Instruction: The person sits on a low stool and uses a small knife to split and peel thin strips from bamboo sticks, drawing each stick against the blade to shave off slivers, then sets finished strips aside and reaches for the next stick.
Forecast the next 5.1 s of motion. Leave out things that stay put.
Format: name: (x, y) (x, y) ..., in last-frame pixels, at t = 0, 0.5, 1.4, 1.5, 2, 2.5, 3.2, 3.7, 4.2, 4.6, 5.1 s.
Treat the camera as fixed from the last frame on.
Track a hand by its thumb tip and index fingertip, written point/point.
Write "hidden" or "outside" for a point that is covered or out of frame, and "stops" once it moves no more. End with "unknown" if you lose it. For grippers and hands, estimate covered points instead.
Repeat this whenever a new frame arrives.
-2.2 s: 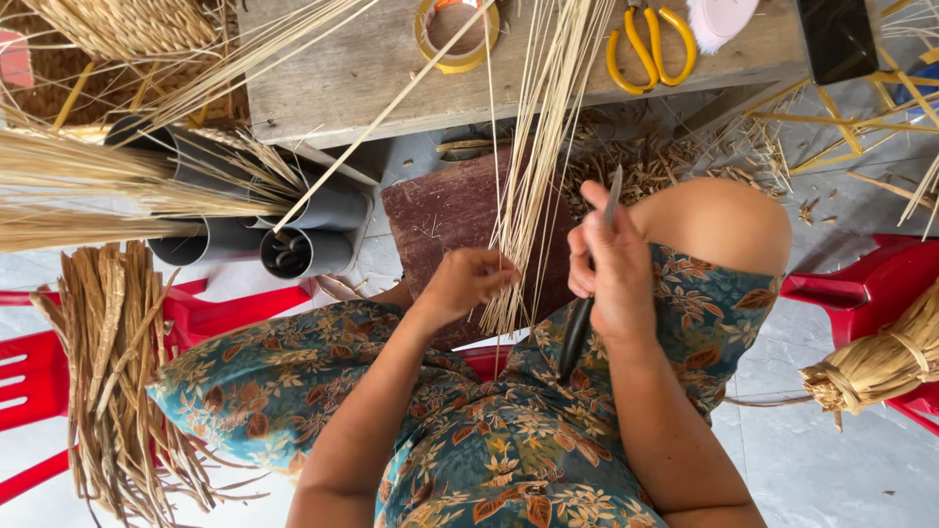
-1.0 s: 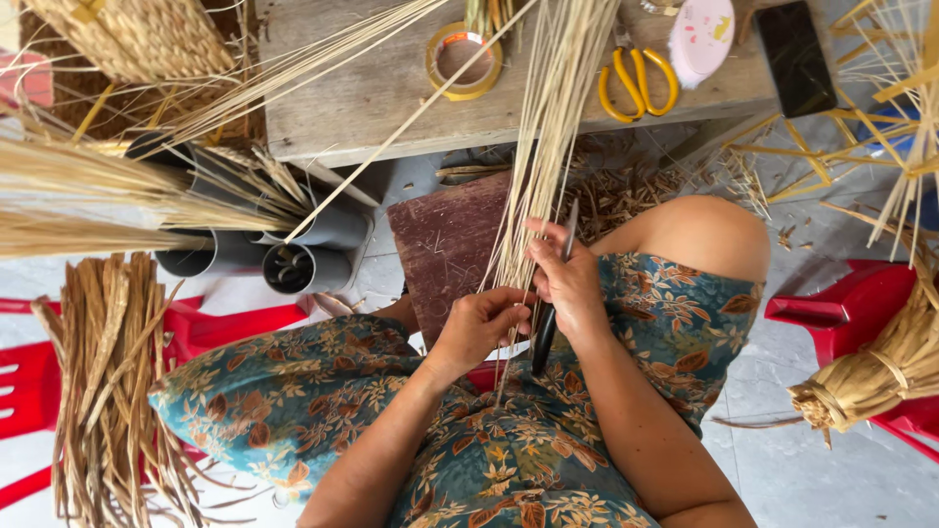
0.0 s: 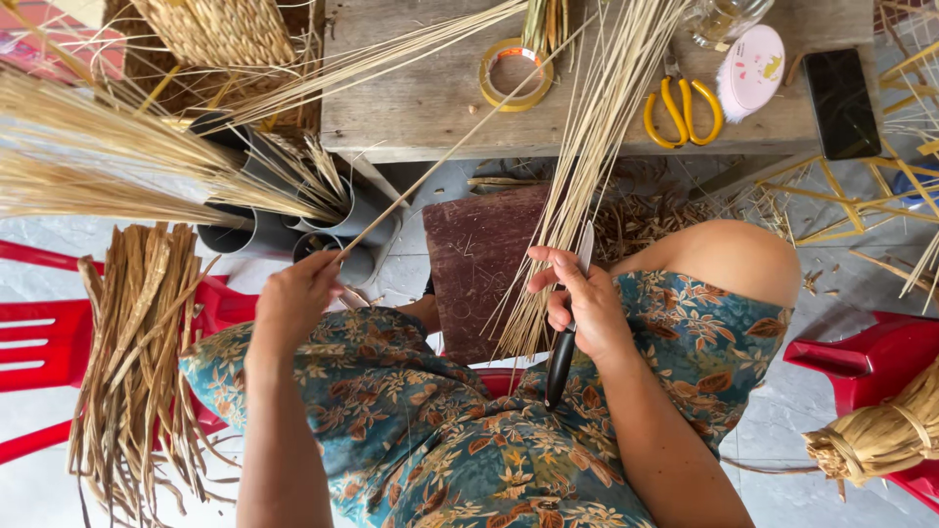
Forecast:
small black-handled knife: (572, 312) (519, 363) outside outside outside outside outside outside outside outside outside
long pale bamboo stick: (469, 135) outside outside outside outside outside outside outside outside outside outside
left hand: (339, 263)/(341, 254) (187, 410)/(182, 397) outside outside outside outside outside outside outside outside outside
right hand: (563, 257)/(535, 254) (508, 327)/(479, 322) outside/(353, 476) outside/(353, 488) outside outside outside outside outside outside outside

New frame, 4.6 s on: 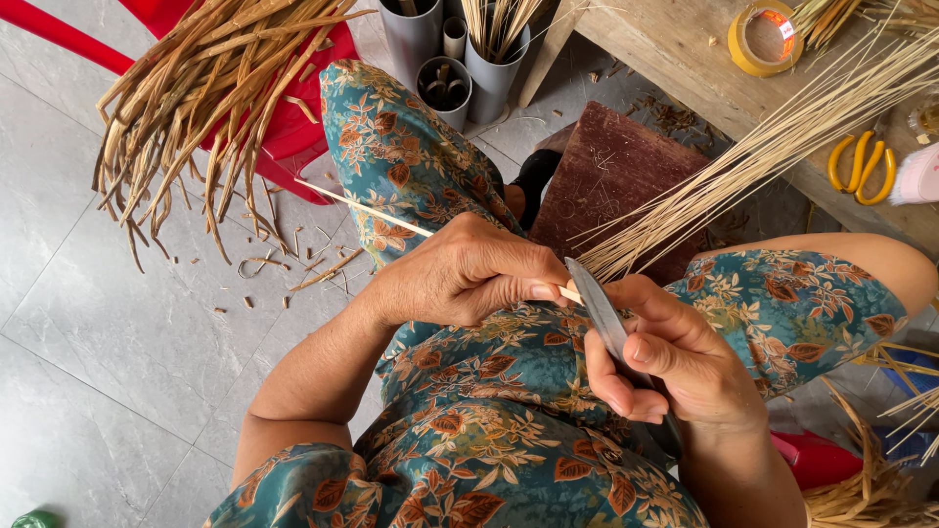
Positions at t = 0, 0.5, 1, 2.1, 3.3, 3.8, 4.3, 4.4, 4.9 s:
small black-handled knife: (625, 358) (616, 361) (591, 341) (721, 285) (674, 255) (771, 185) (822, 151) (783, 159) outside
long pale bamboo stick: (443, 239) (447, 253) (434, 263) (626, 249) (683, 212) (709, 205) (638, 221) (629, 219) (576, 212)
left hand: (550, 299)/(568, 290) (542, 313)/(548, 314) (554, 313)/(557, 311) (538, 269)/(542, 285) (610, 277)/(618, 290) (562, 294)/(547, 316) (562, 287)/(565, 270) (596, 262)/(604, 239) (553, 243)/(564, 247)
right hand: (642, 337)/(589, 302) (625, 340)/(584, 313) (585, 313)/(567, 307) (759, 262)/(708, 237) (641, 249)/(679, 215) (755, 182)/(846, 129) (797, 149)/(932, 101) (759, 155)/(900, 97) outside

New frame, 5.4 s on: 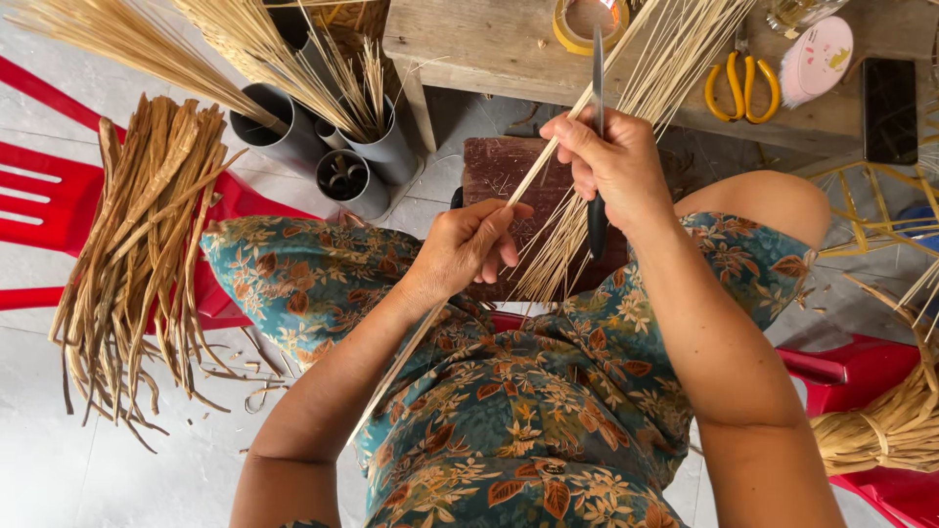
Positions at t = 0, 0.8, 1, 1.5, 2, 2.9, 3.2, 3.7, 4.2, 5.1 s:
small black-handled knife: (597, 147) (844, 34) (816, 34) (773, 39) (784, 54) (643, 88) (591, 79) (570, 237) (832, 463) (500, 406)
long pale bamboo stick: (506, 208) (710, 164) (703, 152) (664, 149) (656, 166) (586, 241) (554, 211) (322, 333) (584, 198) (309, 393)
pale split bamboo strip: hidden (504, 113) (520, 98) (532, 109) (526, 120) (426, 227) stops
left hand: (506, 212)/(527, 215) (540, 11)/outside outside (525, 93)/(510, 71) (508, 160)/(498, 160) (542, 359)/(570, 347) (534, 429)/(578, 428) (460, 399)/(514, 386) (756, 517)/outside (421, 369)/(429, 352)
right hand: (563, 122)/(554, 137) outside outside outside outside (637, 26)/(626, 34) (578, 7)/(563, 20) (587, 229)/(530, 172) (850, 485)/(821, 416) (494, 381)/(446, 321)

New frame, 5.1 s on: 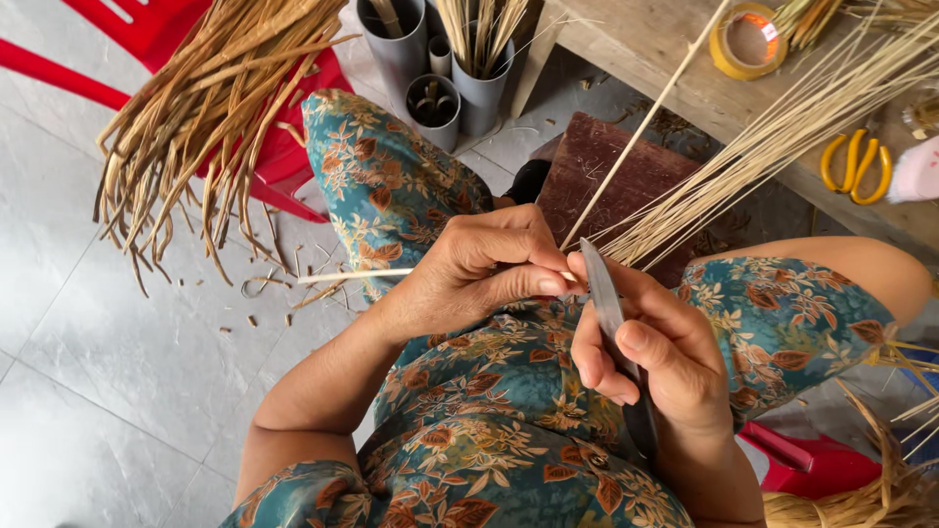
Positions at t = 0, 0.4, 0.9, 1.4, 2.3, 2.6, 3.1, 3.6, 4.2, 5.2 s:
small black-handled knife: (619, 349) (602, 354) (621, 372) (625, 379) (625, 384) (627, 385) (623, 385) (634, 368) (652, 361) (659, 331)
long pale bamboo stick: (433, 271) (419, 265) (420, 264) (421, 264) (430, 270) (431, 271) (431, 274) (447, 280) (480, 285) (659, 288)
left hand: (558, 287)/(569, 275) (537, 297)/(540, 277) (537, 319)/(542, 298) (544, 318)/(548, 304) (560, 323)/(561, 309) (561, 325)/(561, 310) (558, 331)/(557, 314) (559, 327)/(561, 306) (550, 306)/(553, 296) (614, 366)/(598, 356)
right hand: (631, 322)/(583, 256) (611, 332)/(567, 273) (622, 342)/(569, 301) (623, 353)/(571, 307) (628, 360)/(584, 324) (627, 359)/(587, 323) (619, 357)/(585, 330) (638, 339)/(618, 318) (663, 328)/(629, 301) (628, 338)/(663, 314)

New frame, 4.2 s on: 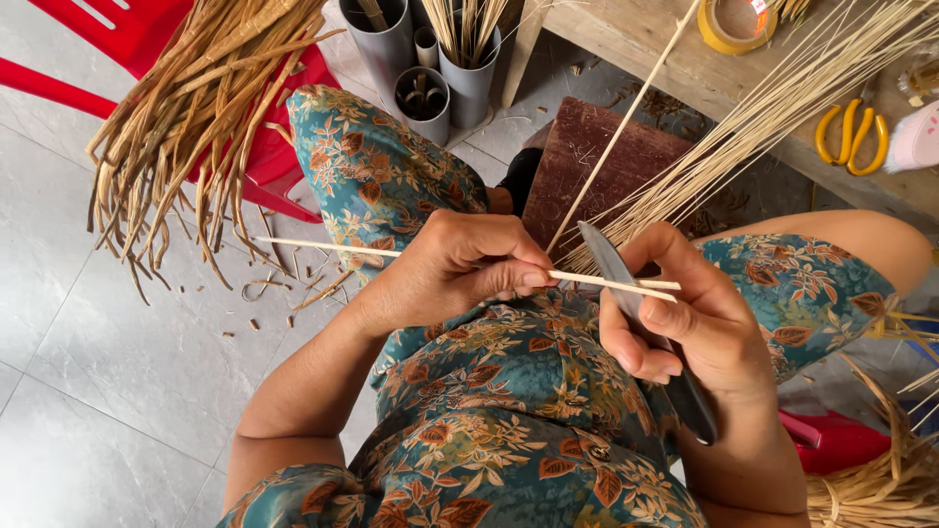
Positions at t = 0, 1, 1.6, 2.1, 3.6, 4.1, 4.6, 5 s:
small black-handled knife: (648, 331) (656, 303) (798, 222) (709, 233) (712, 268) (674, 282) (668, 281) (661, 282)
long pale bamboo stick: (469, 264) (654, 258) (754, 212) (684, 216) (685, 246) (684, 250) (687, 248) (677, 250)
left hand: (543, 283)/(546, 272) (610, 340)/(595, 332) (545, 320)/(522, 319) (635, 271)/(638, 249) (575, 311)/(573, 326) (638, 264)/(637, 293) (623, 278)/(628, 265) (611, 285)/(613, 280)
right hand: (658, 296)/(622, 272) (626, 313)/(659, 285) (783, 199)/(837, 192) (674, 227)/(725, 211) (701, 247)/(713, 225) (659, 272)/(676, 241) (653, 275)/(666, 247) (645, 275)/(658, 248)

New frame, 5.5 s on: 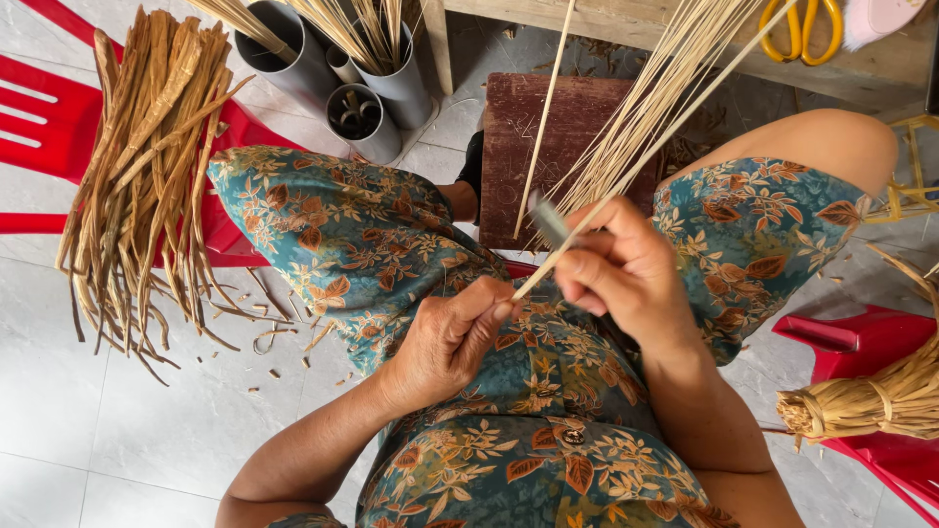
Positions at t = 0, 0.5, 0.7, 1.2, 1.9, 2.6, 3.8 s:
small black-handled knife: (582, 264) (604, 250) (638, 234) (594, 244) (631, 233) (625, 233) (634, 147)
long pale bamboo stick: (565, 246) (553, 264) (561, 263) (550, 259) (500, 294) (494, 282) (531, 182)
left hand: (505, 308)/(514, 309) (487, 330)/(492, 337) (492, 333)/(503, 315) (528, 288)/(538, 269) (483, 311)/(493, 297) (493, 294)/(504, 277) (532, 185)/(535, 181)
right hand: (566, 255)/(567, 236) (589, 237)/(588, 219) (622, 221)/(627, 205) (576, 245)/(581, 230) (611, 201)/(616, 192) (611, 206)/(617, 199) (617, 100)/(611, 101)

